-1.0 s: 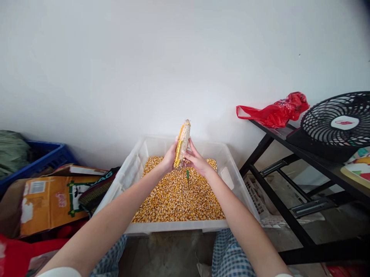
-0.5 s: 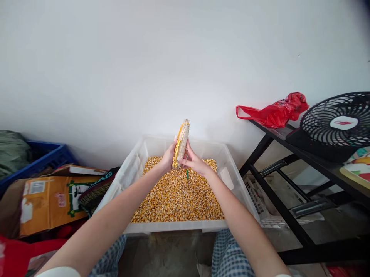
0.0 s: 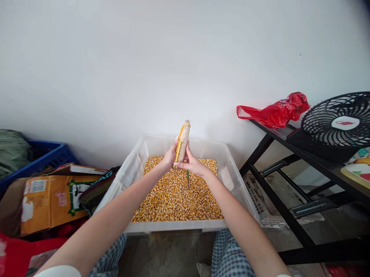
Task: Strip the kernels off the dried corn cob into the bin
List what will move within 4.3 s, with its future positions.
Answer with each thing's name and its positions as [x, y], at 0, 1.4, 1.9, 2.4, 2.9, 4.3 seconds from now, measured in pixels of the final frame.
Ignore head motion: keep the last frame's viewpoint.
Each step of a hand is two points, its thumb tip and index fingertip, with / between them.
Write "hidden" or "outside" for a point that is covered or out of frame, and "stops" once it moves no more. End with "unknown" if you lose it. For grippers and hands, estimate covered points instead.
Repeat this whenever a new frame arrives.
right hand: [178, 164]/[188, 141] [174, 166]/[187, 144] [179, 159]/[185, 141] [177, 164]/[185, 143] [175, 161]/[182, 143] [187, 148]/[182, 144]

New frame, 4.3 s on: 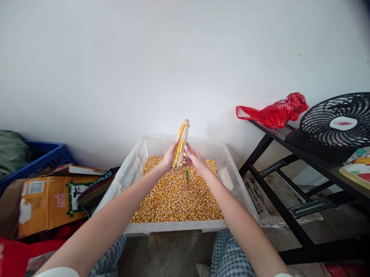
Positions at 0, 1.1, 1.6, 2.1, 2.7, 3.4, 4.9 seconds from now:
partly shelled dried corn cob: [181, 144] [193, 155] [197, 158] [196, 158] [194, 153] [166, 143] [170, 146]
left hand: [179, 141]/[187, 147] [191, 149]/[196, 155] [200, 160]/[199, 156] [196, 152]/[199, 156] [195, 155]/[195, 157] [169, 138]/[173, 144] [171, 137]/[174, 144]
right hand: [186, 148]/[182, 144] [213, 143]/[199, 147] unknown

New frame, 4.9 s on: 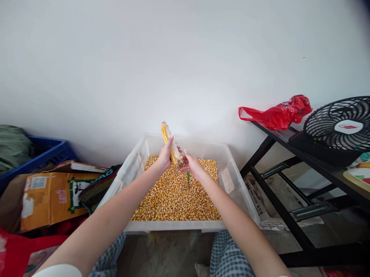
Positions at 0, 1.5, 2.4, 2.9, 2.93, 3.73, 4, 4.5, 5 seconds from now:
partly shelled dried corn cob: [172, 145] [186, 155] [187, 162] [197, 165] [197, 165] [189, 161] stops
left hand: [173, 136]/[176, 143] [194, 158]/[191, 155] [196, 162]/[195, 160] [197, 173]/[196, 164] [198, 173]/[196, 164] [196, 164]/[195, 158] [197, 165]/[196, 161] [192, 162]/[191, 162] [194, 163]/[195, 159]
right hand: [184, 151]/[178, 158] [202, 140]/[198, 141] [202, 142]/[197, 144] [221, 149]/[211, 152] [221, 148]/[211, 152] [195, 145]/[194, 145] [193, 148]/[194, 148] [193, 149]/[191, 148] [189, 152]/[189, 149]

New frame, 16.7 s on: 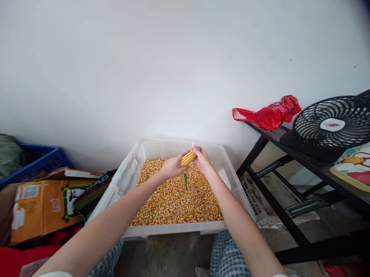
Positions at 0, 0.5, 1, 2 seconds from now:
left hand: [189, 166]/[187, 153] [185, 166]/[185, 157] [187, 166]/[184, 160] [189, 166]/[187, 160]

